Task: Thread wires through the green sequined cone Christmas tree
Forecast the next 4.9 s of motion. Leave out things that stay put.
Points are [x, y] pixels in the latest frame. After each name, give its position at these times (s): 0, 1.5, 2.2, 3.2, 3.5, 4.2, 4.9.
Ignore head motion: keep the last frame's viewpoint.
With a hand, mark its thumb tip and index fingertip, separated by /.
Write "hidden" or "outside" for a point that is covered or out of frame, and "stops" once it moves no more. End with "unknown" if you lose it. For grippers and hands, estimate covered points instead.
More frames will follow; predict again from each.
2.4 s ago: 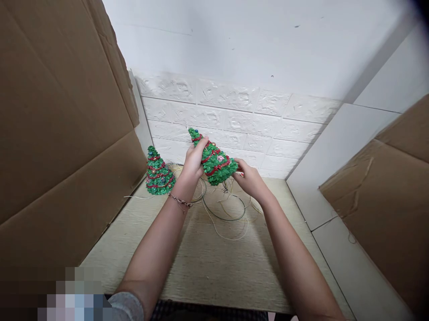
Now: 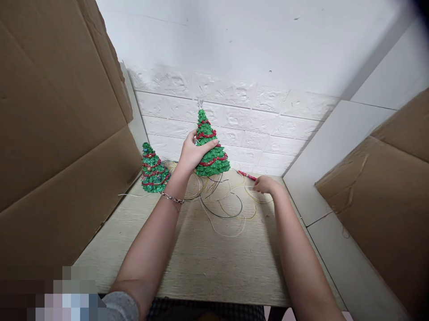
large green sequined Christmas tree with star: [209, 149] [232, 174] [219, 155] stops
pale yellow wire: [252, 200] [246, 216] [254, 199] [272, 177] [270, 179] [263, 183] [262, 199]
left hand: [218, 141]/[208, 133] [243, 166]/[243, 164] [228, 148]/[225, 149] [227, 146]/[221, 146] [228, 147]/[222, 147] [226, 142]/[221, 144] [231, 146]/[224, 145]
right hand: [255, 189]/[255, 192] [232, 170]/[229, 169] [243, 176]/[245, 179] [230, 161]/[232, 162] [229, 162]/[229, 163] [230, 161]/[229, 163] [234, 157]/[229, 146]

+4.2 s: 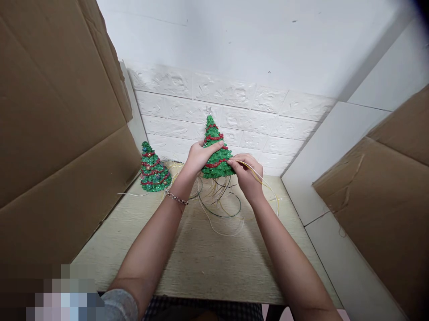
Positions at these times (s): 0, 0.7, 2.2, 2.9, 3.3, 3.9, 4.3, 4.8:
pale yellow wire: [261, 182] [261, 198] [240, 176] [231, 156] [231, 157] [228, 161] [229, 161] hidden
left hand: [225, 142]/[221, 144] [230, 146]/[223, 145] [223, 141]/[214, 139] [225, 149]/[215, 142] [230, 153]/[218, 146] [226, 151]/[211, 143] [228, 155]/[214, 144] [225, 150]/[214, 143]
right hand: [229, 160]/[228, 163] [233, 157]/[228, 145] [228, 163]/[224, 169] [229, 163]/[233, 159] [229, 162]/[229, 155] [228, 164]/[227, 158] [229, 162]/[226, 165] [232, 162]/[231, 165]

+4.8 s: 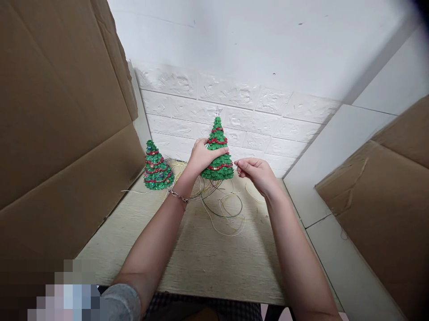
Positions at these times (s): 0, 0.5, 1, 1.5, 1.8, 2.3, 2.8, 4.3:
large green sequined Christmas tree with star: [217, 152] [220, 153] [218, 150] [215, 147] [213, 146] [224, 151] [235, 149] [222, 154]
right hand: [235, 162]/[234, 165] [231, 163]/[235, 159] [242, 153]/[240, 156] [220, 174]/[219, 171] [227, 176]/[227, 176] [234, 171]/[231, 152] [232, 171]/[228, 159] [236, 196]/[232, 197]

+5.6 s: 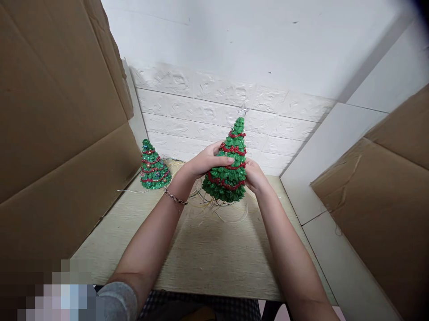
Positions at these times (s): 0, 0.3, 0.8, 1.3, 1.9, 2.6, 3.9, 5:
large green sequined Christmas tree with star: [229, 166] [228, 171] [226, 169] [224, 170] [210, 152] [217, 158] [219, 159] [216, 155]
pale yellow wire: hidden hidden hidden [243, 163] [245, 178] [249, 186] [259, 194] [249, 190]
left hand: [237, 162]/[239, 151] [238, 169]/[241, 157] [236, 167]/[238, 155] [235, 170]/[238, 158] [219, 149]/[217, 141] [226, 155]/[225, 145] [228, 154]/[225, 148] [225, 150]/[220, 146]
right hand: [230, 162]/[229, 162] [226, 164]/[220, 160] [225, 161]/[218, 162] [246, 153]/[241, 154] [240, 155]/[234, 153] [233, 161]/[231, 165] [227, 160]/[224, 163] [234, 167]/[233, 169]

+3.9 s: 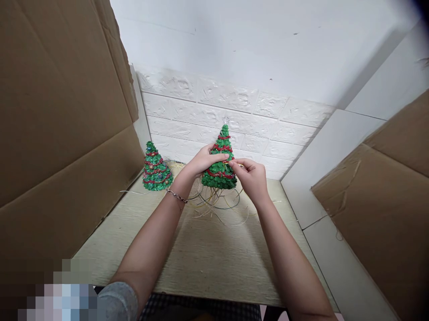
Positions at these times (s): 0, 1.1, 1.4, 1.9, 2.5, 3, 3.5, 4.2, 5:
large green sequined Christmas tree with star: [221, 161] [218, 158] [221, 159] [221, 157] [216, 150] [211, 149] [213, 151] [216, 153] [218, 154]
pale yellow wire: [260, 196] [251, 192] [251, 195] [253, 206] [234, 169] [238, 171] [254, 181] [249, 185] [247, 188]
left hand: [230, 157]/[227, 151] [227, 153]/[223, 149] [230, 154]/[226, 150] [231, 153]/[226, 145] [223, 143]/[218, 140] [215, 137]/[210, 138] [222, 143]/[216, 140] [225, 146]/[219, 142] [229, 151]/[221, 142]
right hand: [229, 162]/[226, 165] [235, 170]/[234, 172] [233, 171]/[231, 174] [239, 166]/[230, 156] [232, 172]/[235, 160] [238, 166]/[239, 175] [247, 156]/[245, 161] [237, 173]/[240, 162] [243, 169]/[239, 176]

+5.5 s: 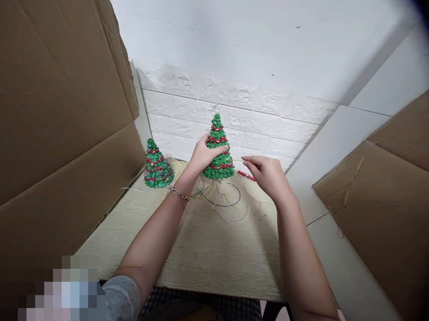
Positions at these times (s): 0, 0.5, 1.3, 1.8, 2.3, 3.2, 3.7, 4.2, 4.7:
large green sequined Christmas tree with star: [218, 151] [223, 153] [217, 149] [218, 151] [213, 149] [221, 154] [233, 162] [230, 160] [204, 140]
white wire: [238, 221] [238, 221] [238, 221] [238, 221] [236, 220] [220, 207] [221, 217] [247, 188] [248, 192]
left hand: [229, 147]/[222, 139] [234, 151]/[228, 143] [227, 145]/[220, 138] [229, 149]/[223, 140] [225, 145]/[217, 137] [230, 146]/[226, 146] [243, 155]/[237, 158] [238, 154]/[233, 155] [202, 129]/[203, 134]
right hand: [245, 162]/[237, 161] [238, 164]/[232, 165] [236, 161]/[235, 165] [240, 155]/[238, 164] [225, 202]/[228, 196] [233, 177]/[227, 173] [240, 156]/[240, 159] [241, 165]/[240, 171] [242, 180]/[242, 183]

